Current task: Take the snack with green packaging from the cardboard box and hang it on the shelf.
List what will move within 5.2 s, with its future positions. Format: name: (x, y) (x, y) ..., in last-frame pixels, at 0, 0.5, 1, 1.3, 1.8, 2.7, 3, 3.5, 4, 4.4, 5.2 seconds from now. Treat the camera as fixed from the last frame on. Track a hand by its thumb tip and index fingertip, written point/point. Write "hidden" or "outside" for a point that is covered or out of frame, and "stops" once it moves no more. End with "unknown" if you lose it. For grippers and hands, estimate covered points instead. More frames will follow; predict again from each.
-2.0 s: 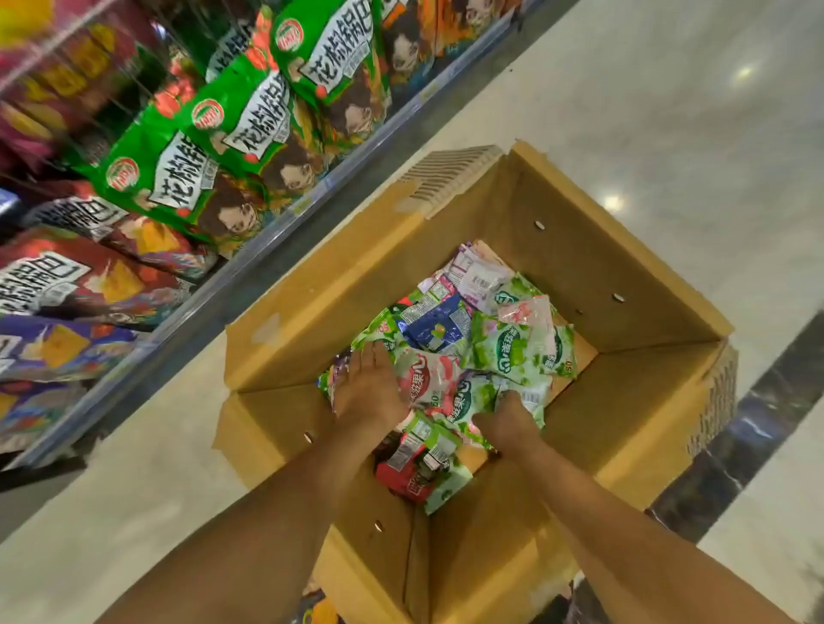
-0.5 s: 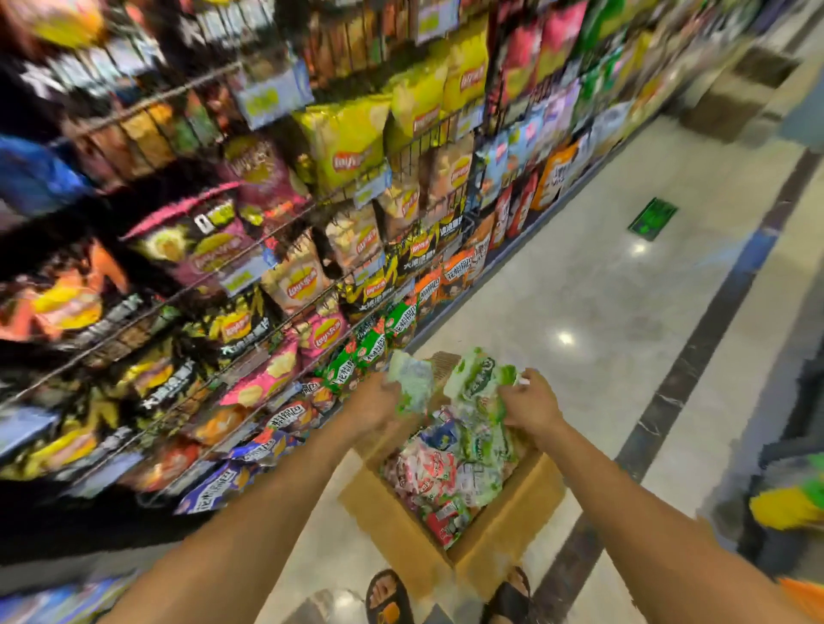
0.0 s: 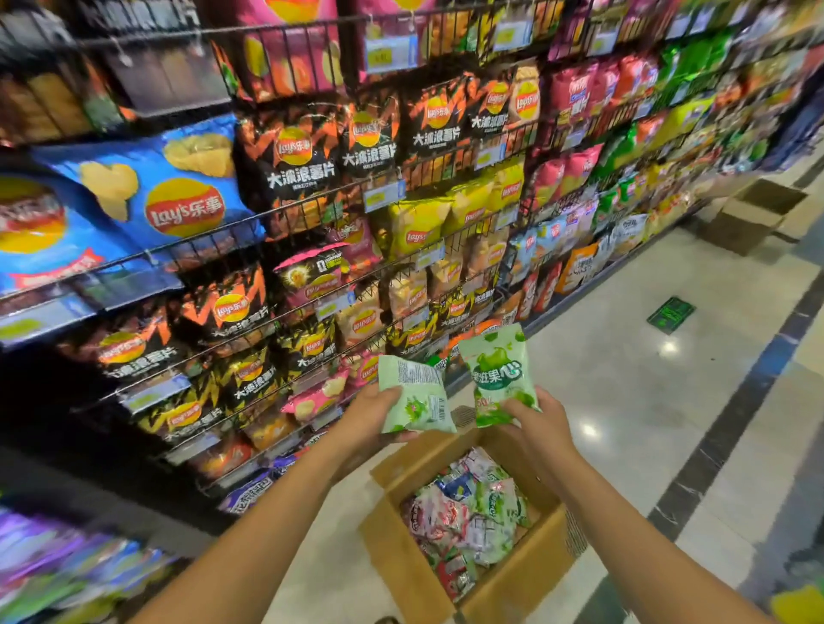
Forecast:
green apple candy packet: (498, 373) outside hidden hidden hidden hidden hidden hidden hidden hidden hidden
green apple candy packet: (415, 394) (354, 483) outside outside hidden hidden hidden hidden outside outside outside
left hand: (400, 391)/(411, 388) (337, 467)/(368, 461) outside outside unknown
right hand: (502, 408)/(501, 395) (418, 474)/(417, 450) outside/(214, 583) outside outside outside outside outside outside outside outside

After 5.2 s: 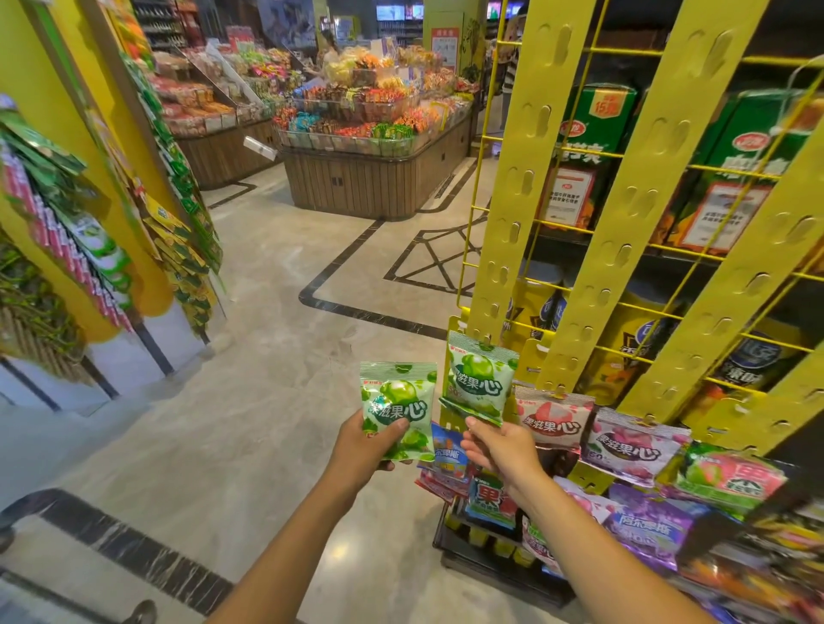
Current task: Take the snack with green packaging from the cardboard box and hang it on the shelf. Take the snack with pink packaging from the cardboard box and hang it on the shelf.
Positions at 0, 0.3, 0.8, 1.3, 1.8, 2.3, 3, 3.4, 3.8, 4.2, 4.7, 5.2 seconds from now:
green apple candy packet: (479, 378) (507, 376) (507, 376) hidden hidden hidden hidden hidden hidden hidden hidden hidden
green apple candy packet: (398, 410) (412, 407) (467, 375) (500, 343) (490, 360) (490, 362) (492, 359) (492, 359) (492, 359) hidden hidden hidden
left hand: (403, 419)/(398, 414) (415, 417)/(410, 411) (467, 381)/(467, 372) (482, 327)/(494, 342) (466, 364)/(463, 370) (448, 392)/(452, 390) (445, 429)/(444, 384) (499, 539)/(510, 475) outside outside outside outside
right hand: (468, 420)/(467, 429) (465, 432)/(468, 426) (487, 405)/(488, 394) (522, 372)/(518, 364) (512, 387)/(512, 382) (510, 396)/(512, 395) (511, 424)/(529, 406) (573, 564)/(604, 532) outside outside unknown

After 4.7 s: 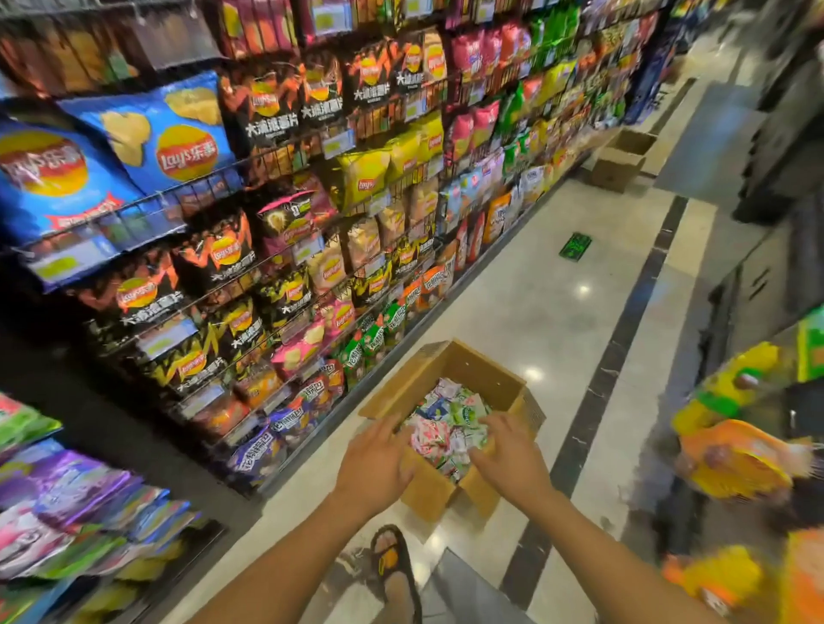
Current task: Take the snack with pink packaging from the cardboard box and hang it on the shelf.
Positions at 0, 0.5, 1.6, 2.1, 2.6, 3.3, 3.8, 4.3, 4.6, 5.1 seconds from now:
peach-pink candy packet: hidden hidden (435, 418) (429, 431) (444, 417) (461, 305) (469, 274) (464, 306) (415, 341) (240, 453)
pink and purple candy packet: hidden hidden hidden (414, 445) (424, 429) (416, 312) (408, 281) (389, 332) (334, 384) (109, 577)
left hand: (417, 464)/(412, 423) (435, 372)/(434, 344) (412, 433)/(412, 419) (403, 438)/(407, 432) (410, 427)/(410, 421) (418, 307)/(414, 313) (407, 270)/(388, 271) (403, 343)/(377, 325) (346, 401)/(324, 383) (137, 587)/(83, 573)
right hand: (466, 447)/(478, 418) (476, 356)/(485, 344) (456, 433)/(455, 424) (439, 435)/(438, 424) (453, 428)/(455, 428) (465, 316)/(464, 321) (477, 280)/(471, 279) (473, 311)/(463, 312) (429, 345)/(420, 348) (253, 453)/(244, 451)

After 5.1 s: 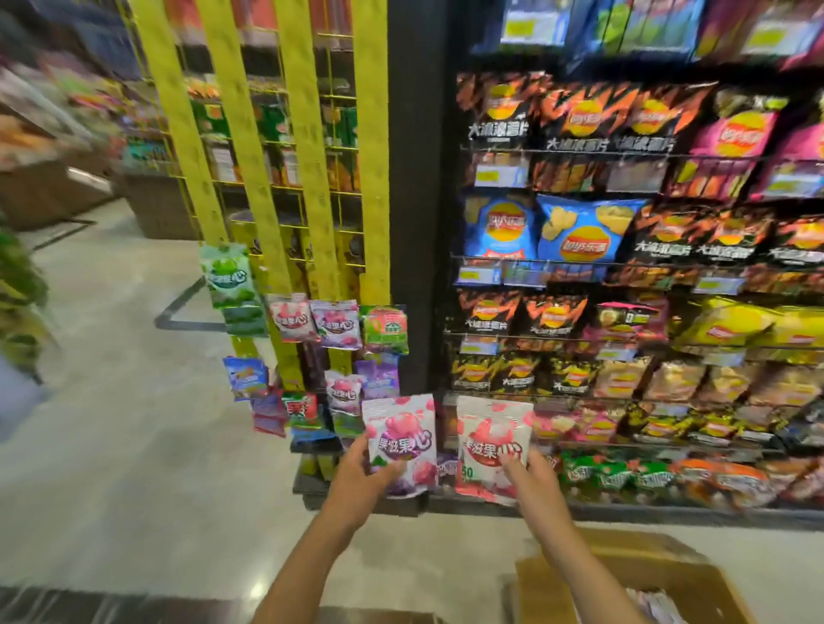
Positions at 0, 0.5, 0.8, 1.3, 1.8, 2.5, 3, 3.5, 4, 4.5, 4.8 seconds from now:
peach-pink candy packet: (493, 448) (329, 409) (292, 388) (282, 328) (285, 291) (291, 307) (297, 306) hidden hidden hidden hidden
pink and purple candy packet: (400, 444) (241, 410) (199, 395) (201, 356) (205, 328) (201, 317) (227, 307) (256, 273) (264, 270) (263, 262) (266, 271)
left hand: (406, 462)/(393, 431) (245, 428)/(242, 405) (206, 412)/(203, 390) (206, 371)/(202, 352) (208, 344)/(206, 330) (203, 332)/(204, 319) (228, 321)/(229, 306) (256, 285)/(256, 269) (266, 282)/(269, 276) (264, 274)/(266, 263) (267, 280)/(272, 276)
right hand: (502, 455)/(495, 449) (334, 411)/(331, 405) (297, 392)/(294, 387) (283, 328)/(286, 327) (285, 289)/(288, 290) (290, 307)/(292, 315) (292, 324)/(314, 324) (284, 282)/(286, 279) (281, 287)/(282, 284) (282, 280)/(282, 276) (283, 286)/(284, 285)

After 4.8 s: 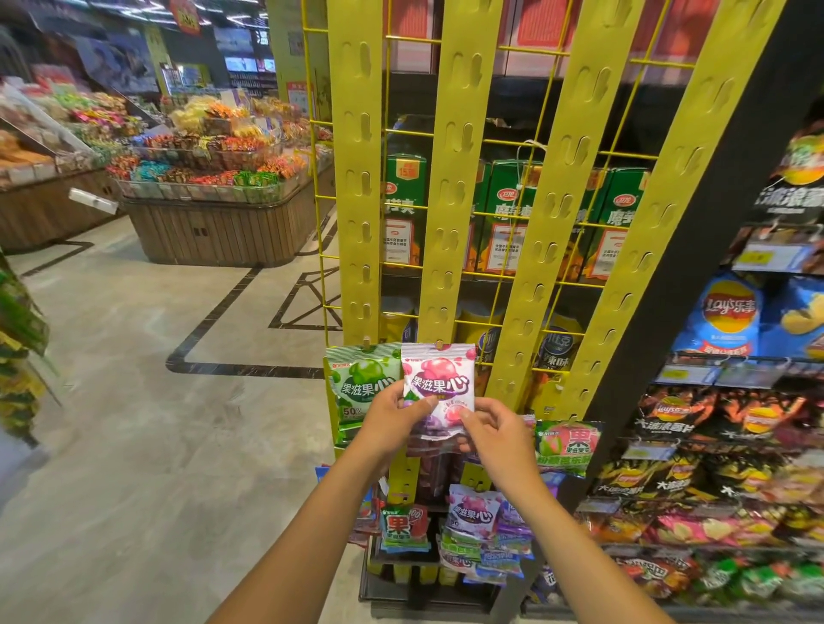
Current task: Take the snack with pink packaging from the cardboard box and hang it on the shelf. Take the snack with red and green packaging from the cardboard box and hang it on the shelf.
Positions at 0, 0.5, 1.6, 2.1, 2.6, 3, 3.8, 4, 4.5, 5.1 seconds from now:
left hand: (436, 399)/(437, 390) (433, 413)/(418, 407) (386, 434)/(397, 398) (413, 458)/(420, 421) (577, 574)/(582, 509) outside outside outside outside outside
right hand: (461, 409)/(458, 405) (456, 424)/(459, 420) (453, 426)/(460, 416) (478, 461)/(486, 438) (659, 599)/(657, 563) outside outside outside outside outside

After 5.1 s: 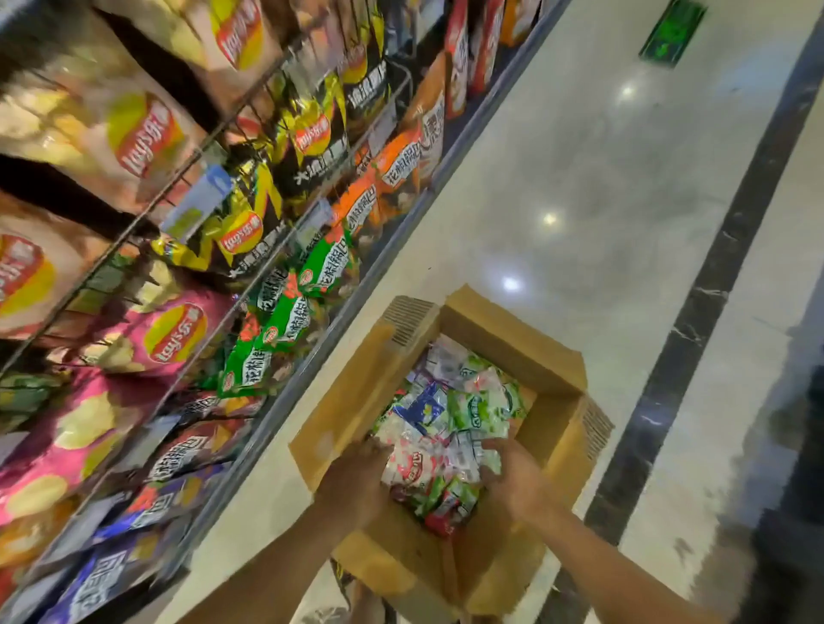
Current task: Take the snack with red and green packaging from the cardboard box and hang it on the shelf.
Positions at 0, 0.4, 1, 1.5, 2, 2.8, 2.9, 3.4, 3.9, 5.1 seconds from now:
red and green snack packet: (451, 503) (451, 503) (437, 504) (444, 491) (483, 467) outside outside hidden hidden hidden
peach-pink candy packet: (411, 463) (411, 463) (415, 468) (403, 445) (378, 463) outside outside hidden hidden hidden
left hand: (379, 485)/(392, 441) (395, 474)/(390, 447) (401, 467)/(399, 463) (394, 441)/(392, 432) (360, 439)/(358, 423) outside/(176, 585) outside unknown
right hand: (482, 471)/(483, 444) (461, 495)/(466, 470) (466, 496)/(456, 489) (474, 473)/(467, 468) (490, 479)/(492, 472) outside unknown

